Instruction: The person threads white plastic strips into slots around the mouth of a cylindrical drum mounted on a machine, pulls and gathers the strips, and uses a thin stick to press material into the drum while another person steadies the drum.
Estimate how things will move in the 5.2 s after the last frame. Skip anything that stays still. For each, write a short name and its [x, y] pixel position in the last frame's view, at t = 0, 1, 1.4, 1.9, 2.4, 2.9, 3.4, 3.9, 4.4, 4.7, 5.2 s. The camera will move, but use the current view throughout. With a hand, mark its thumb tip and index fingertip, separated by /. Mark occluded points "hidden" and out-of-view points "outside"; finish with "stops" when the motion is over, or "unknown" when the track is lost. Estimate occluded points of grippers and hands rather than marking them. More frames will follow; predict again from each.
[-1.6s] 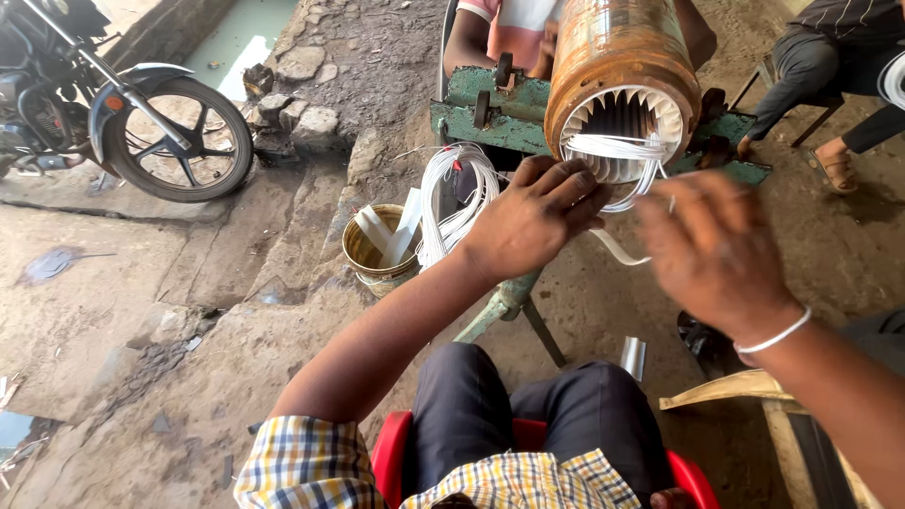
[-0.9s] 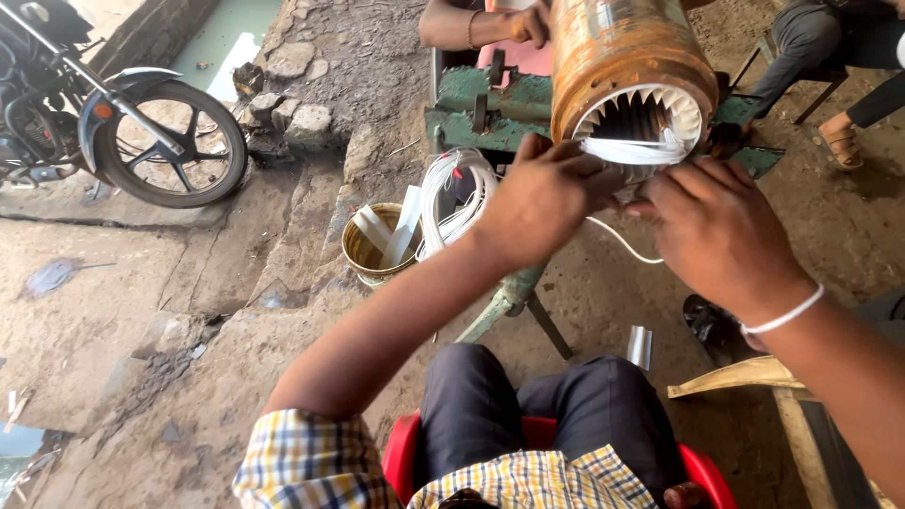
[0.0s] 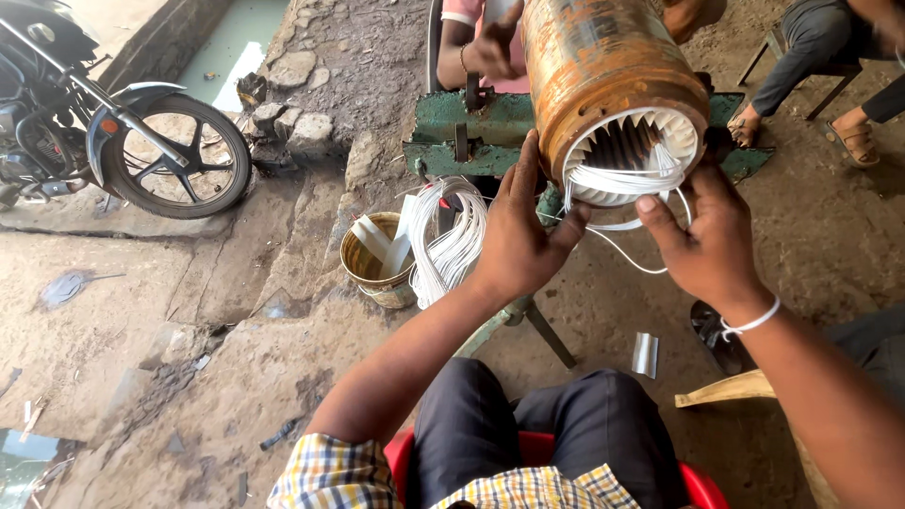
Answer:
white wire coil: [625, 189] [610, 184] [615, 173] [617, 175] [620, 177] [615, 172] [608, 174] [604, 183] [610, 187] [620, 171] [612, 176]
left hand: [577, 213]/[522, 132] [492, 158]/[502, 167] [591, 219]/[614, 180] [590, 232]/[612, 190] [594, 228]/[618, 193] [577, 259]/[605, 218] [585, 232]/[595, 205] [591, 223]/[540, 162] [592, 238]/[573, 204] [601, 228]/[617, 181] [586, 235]/[605, 202]
right hand: [641, 200]/[657, 163] [629, 205]/[680, 145] [626, 220]/[654, 174] [621, 219]/[654, 185] [631, 219]/[648, 202] [623, 230]/[624, 216] [616, 225]/[631, 211] [636, 204]/[631, 162] [642, 217]/[701, 152] [637, 206]/[667, 158] [629, 217]/[640, 203]

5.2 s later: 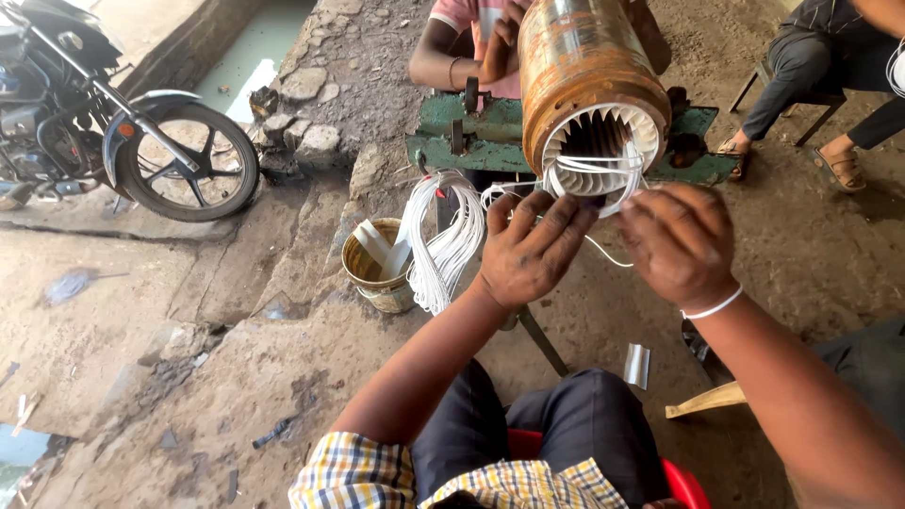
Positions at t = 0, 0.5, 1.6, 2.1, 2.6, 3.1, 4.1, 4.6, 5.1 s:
white wire coil: [597, 178] [596, 161] [589, 188] [595, 189] [599, 189] [602, 178] [587, 209] stops
left hand: [573, 234]/[589, 201] [579, 235]/[590, 203] [581, 217]/[541, 175] [574, 203]/[543, 159] [597, 248]/[574, 227] [572, 226]/[588, 205] [566, 193]/[558, 183] [566, 201]/[546, 176] [565, 193]/[549, 152]
right hand: [612, 217]/[623, 204] [600, 220]/[586, 178] [633, 180]/[622, 177] [610, 202]/[618, 168] [626, 185]/[647, 141] [608, 222]/[607, 210] [602, 201]/[611, 175] [602, 201]/[618, 167] [596, 198]/[606, 171]

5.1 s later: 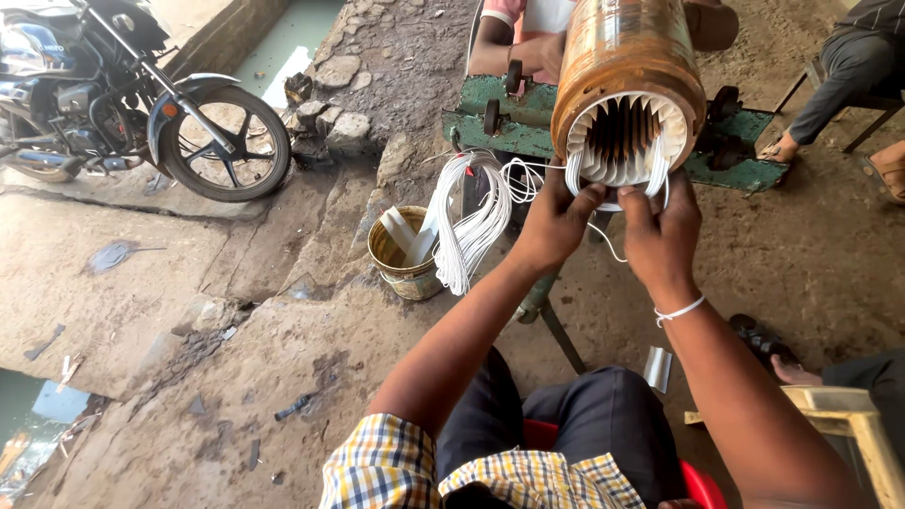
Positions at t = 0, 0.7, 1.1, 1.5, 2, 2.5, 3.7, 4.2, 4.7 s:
rusty cylindrical drum (motor stator): [628, 83] [628, 83] [628, 83] [628, 83] [628, 83] [628, 83] [644, 73] [680, 62] [683, 30]
green metal swivel stand: [520, 119] [520, 119] [520, 119] [520, 119] [537, 123] [538, 126] [531, 140] [588, 176] [697, 167]
white wire coil: [614, 201] [620, 209] [633, 199] [631, 199] [648, 204] [659, 207] [698, 190] [767, 192] [581, 53]
left hand: [598, 185]/[583, 142] [601, 195]/[577, 147] [618, 235]/[597, 217] [506, 96]/[498, 80] [517, 117]/[513, 103] [524, 132]/[517, 107] [558, 184]/[525, 121] [653, 262]/[676, 220] [810, 240]/[829, 195]
right hand: [629, 191]/[642, 163] [636, 199]/[645, 174] [645, 185]/[658, 163] [645, 190]/[680, 135] [720, 257]/[687, 255] [682, 190]/[654, 195] [653, 207]/[692, 198] [765, 174]/[783, 161] [779, 157]/[799, 152]

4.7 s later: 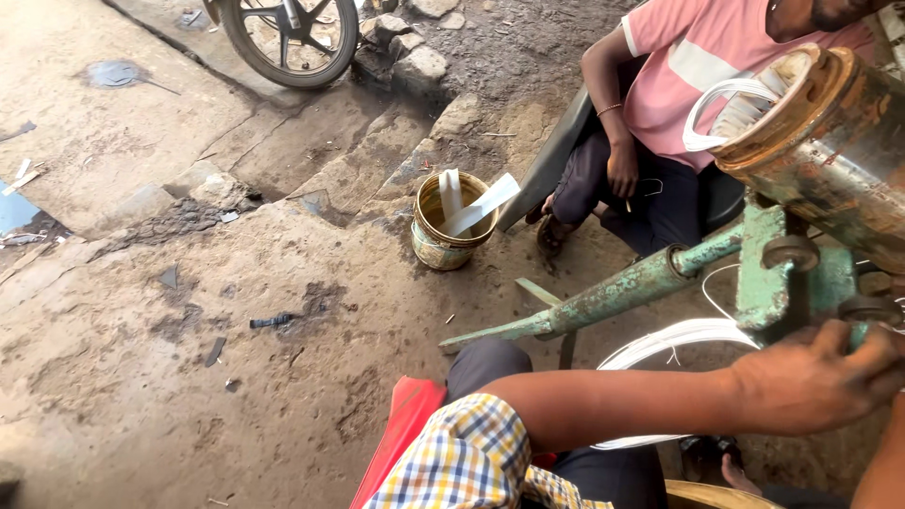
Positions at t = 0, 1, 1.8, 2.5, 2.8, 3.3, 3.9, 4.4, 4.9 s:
rusty cylindrical drum (motor stator): [827, 141] outside outside stops
green metal swivel stand: [799, 280] [791, 191] stops
white wire coil: [714, 113] [852, 283] [815, 267] [799, 300] [782, 284] [773, 296] [795, 301] [774, 295] [766, 291]
left hand: [860, 389]/[904, 360] [727, 301]/[764, 282] [694, 284]/[705, 275] [724, 310]/[740, 276] [720, 301]/[728, 283] [714, 308]/[743, 278] [718, 292]/[750, 276] [693, 234]/[688, 158] [656, 178]/[654, 185]
right hand: [843, 297]/[862, 300] [759, 293]/[762, 288] [734, 291]/[745, 295] [822, 303]/outside [762, 276]/[861, 238] [772, 274]/[874, 241] [762, 265]/[865, 240] [750, 266]/[852, 239] [754, 268]/[848, 242]

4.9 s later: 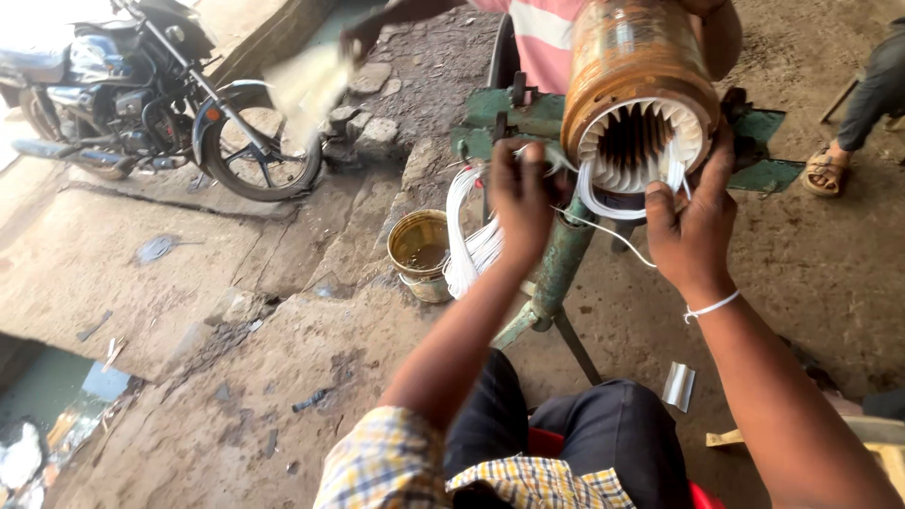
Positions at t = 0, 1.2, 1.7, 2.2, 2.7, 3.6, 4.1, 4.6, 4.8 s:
white wire bundle with red tie: [470, 233] [470, 233] [470, 233] [460, 240] [438, 252] [412, 294] [424, 287] [451, 263] [468, 258]
long white wire coil: hidden [532, 235] [610, 337] [636, 428] [604, 425] [596, 403] [596, 417] [588, 429] [590, 429]
left hand: [532, 149]/[539, 155] [532, 252]/[535, 233] [660, 391]/[670, 367] [621, 446]/[634, 422] [503, 284]/[495, 259] [480, 307]/[473, 284] [462, 292]/[464, 277] [501, 282]/[499, 255] [493, 258]/[492, 249]
right hand: [658, 188]/[723, 127] [717, 233]/[752, 153] [587, 312]/[593, 277] [513, 214]/[519, 217] [518, 273]/[515, 276] [551, 252]/[548, 274] [538, 266]/[517, 301] [558, 233]/[542, 281] [565, 218]/[551, 258]

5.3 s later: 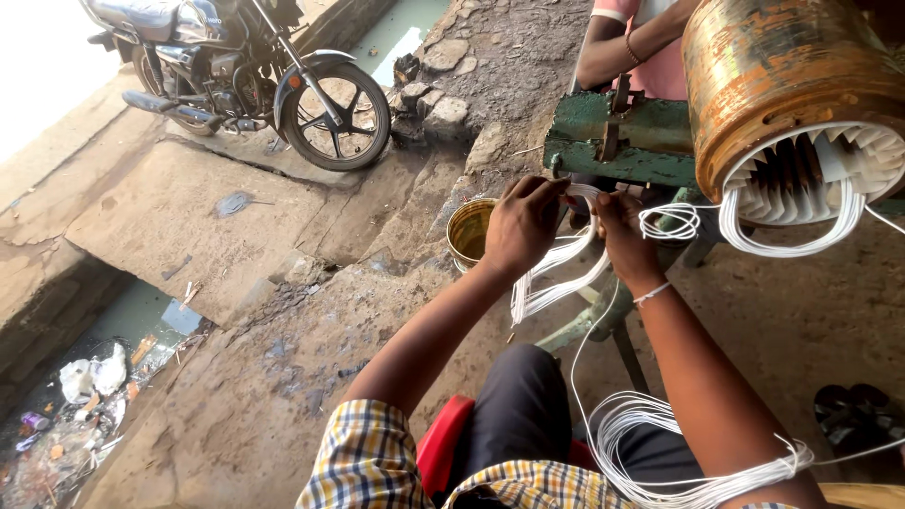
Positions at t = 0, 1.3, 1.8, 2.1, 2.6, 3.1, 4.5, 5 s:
long white wire coil: [679, 455] [651, 428] [655, 425] [657, 406] [684, 411] [695, 428] [663, 333] [649, 334]
left hand: [561, 199]/[568, 184] [781, 440]/[805, 449] [851, 428]/outside [715, 369]/[747, 327] [744, 387]/[796, 383] [783, 476]/[798, 446] [576, 274]/[617, 182] [608, 279]/[659, 207]
right hand: [595, 185]/[589, 203] [841, 427]/[893, 413] [884, 423]/[859, 410] [775, 372]/[779, 348] [803, 409]/[796, 387] [840, 434]/[828, 398] [789, 405]/[761, 417] [738, 402]/[716, 411]

